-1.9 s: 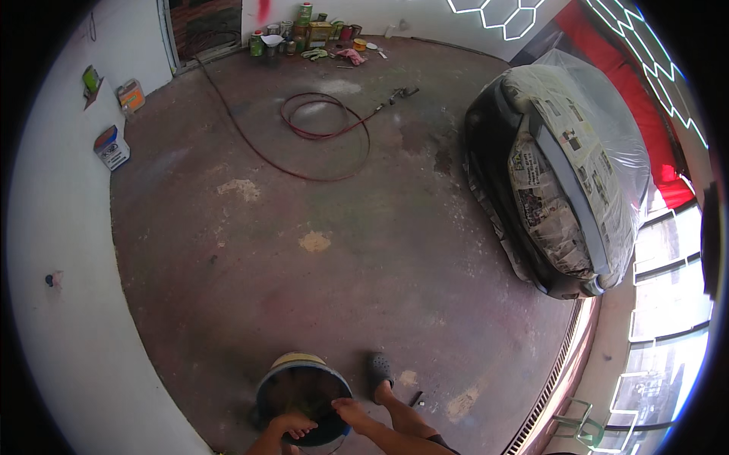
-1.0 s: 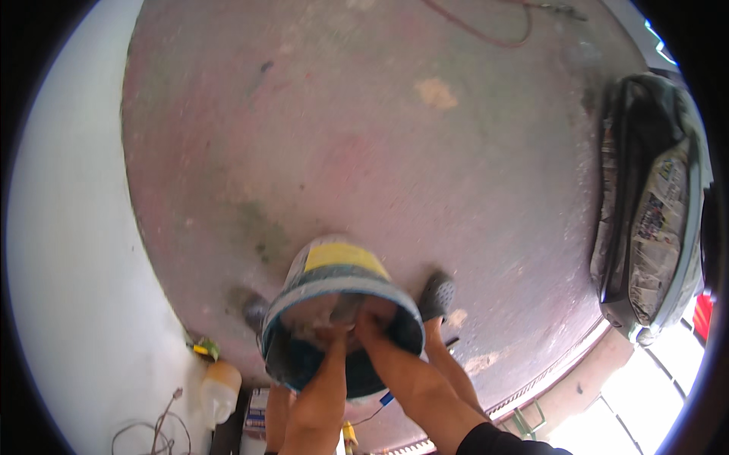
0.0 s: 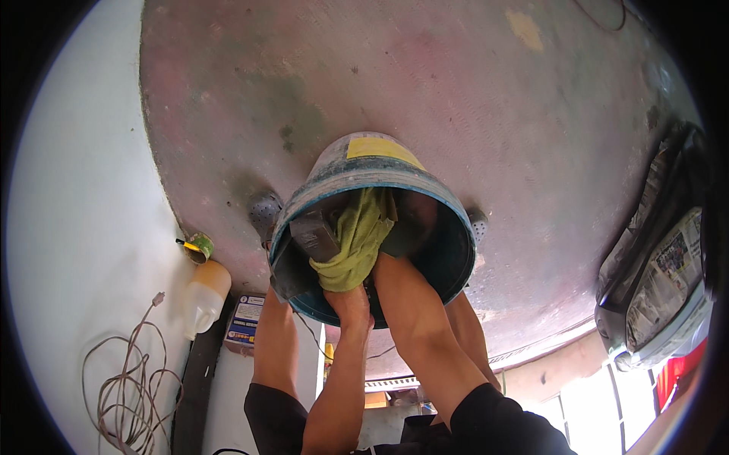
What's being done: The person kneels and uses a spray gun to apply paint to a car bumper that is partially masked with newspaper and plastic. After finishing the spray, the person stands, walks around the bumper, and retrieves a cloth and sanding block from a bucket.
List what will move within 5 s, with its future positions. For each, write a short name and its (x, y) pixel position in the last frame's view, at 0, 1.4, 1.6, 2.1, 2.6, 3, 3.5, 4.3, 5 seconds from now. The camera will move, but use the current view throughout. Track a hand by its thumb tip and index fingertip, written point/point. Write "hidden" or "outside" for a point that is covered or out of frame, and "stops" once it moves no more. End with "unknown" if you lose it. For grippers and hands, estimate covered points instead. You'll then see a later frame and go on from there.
yellow-green cloth: (357, 241) (393, 243) (382, 248) (360, 242) (360, 242) (360, 242) hidden hidden hidden
black sandpaper pad with yellow edge: (314, 235) (368, 244) (364, 247) (333, 242) (393, 246) (437, 278) (411, 276) (421, 284) (404, 280)
grey sandpaper sheet: hidden (404, 299) (397, 297) (381, 290) (338, 255) hidden hidden hidden hidden
left hand: (349, 255)/(343, 254) (374, 262)/(367, 254) (360, 264)/(367, 265) (330, 262)/(336, 260) (335, 260)/(322, 244) (354, 278)/(355, 268) (397, 298)/(396, 285) (391, 205)/(362, 190) (402, 300)/(385, 268)
right hand: (356, 213)/(366, 208) (402, 264)/(399, 263) (393, 257)/(399, 255) (408, 225)/(427, 199) (413, 249)/(414, 236) (460, 280)/(451, 276) (454, 265)/(419, 260) (444, 277)/(439, 269) (425, 270)/(417, 275)

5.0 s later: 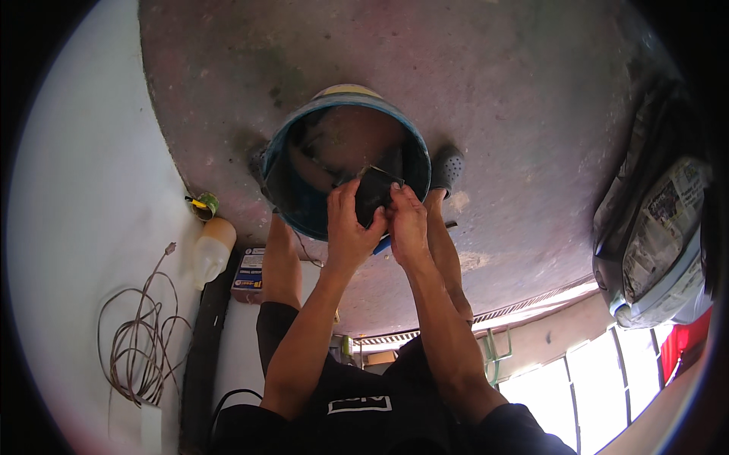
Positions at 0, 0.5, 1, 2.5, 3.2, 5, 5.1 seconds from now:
yellow-green cloth: hidden hidden hidden (373, 180) (393, 232) (382, 185) (385, 184)
black sandpaper pad with yellow edge: (377, 193) (355, 185) (276, 195) (294, 143) (307, 156) stops
left hand: (376, 212)/(358, 181) (369, 208)/(333, 171) (303, 208)/(264, 189) (310, 157)/(276, 135) (395, 209)/(396, 176) (374, 164)/(370, 165) (372, 164)/(369, 164)
right hand: (394, 183)/(387, 188) (350, 187)/(353, 189) (356, 145)/(361, 141) (378, 191)/(387, 198) (405, 263)/(412, 256) (394, 170)/(380, 170) (394, 170)/(382, 167)

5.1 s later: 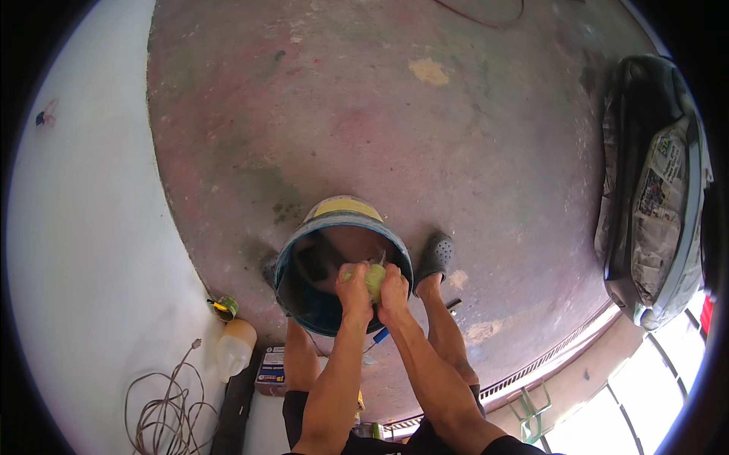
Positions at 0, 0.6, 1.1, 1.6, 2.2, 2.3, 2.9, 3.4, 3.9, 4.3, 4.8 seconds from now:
yellow-green cloth: (374, 280) (370, 267) (363, 261) (370, 260) (390, 284) (394, 281) (349, 260) (357, 265) (417, 254) (452, 291) (566, 304)
black sandpaper pad with yellow edge: (313, 262) (313, 262) (313, 262) (313, 262) (313, 249) (318, 247) (322, 290) (326, 317) (401, 317) (338, 325) (289, 303)
left hand: (364, 262)/(362, 263) (388, 252)/(393, 249) (381, 236)/(380, 254) (370, 237)/(373, 246) (329, 251)/(302, 249) (329, 249)/(304, 245) (323, 294)/(307, 273) (322, 315)/(309, 290) (397, 320)/(384, 277) (342, 327)/(325, 305) (326, 363)/(296, 331)
right hand: (385, 264)/(375, 263) (362, 291)/(353, 281) (353, 283)/(359, 276) (357, 286)/(367, 280) (371, 301)/(383, 291) (372, 300)/(383, 292) (325, 283)/(329, 274) (338, 292)/(334, 287) (391, 286)/(390, 274) (436, 327)/(436, 306) (555, 320)/(554, 312)

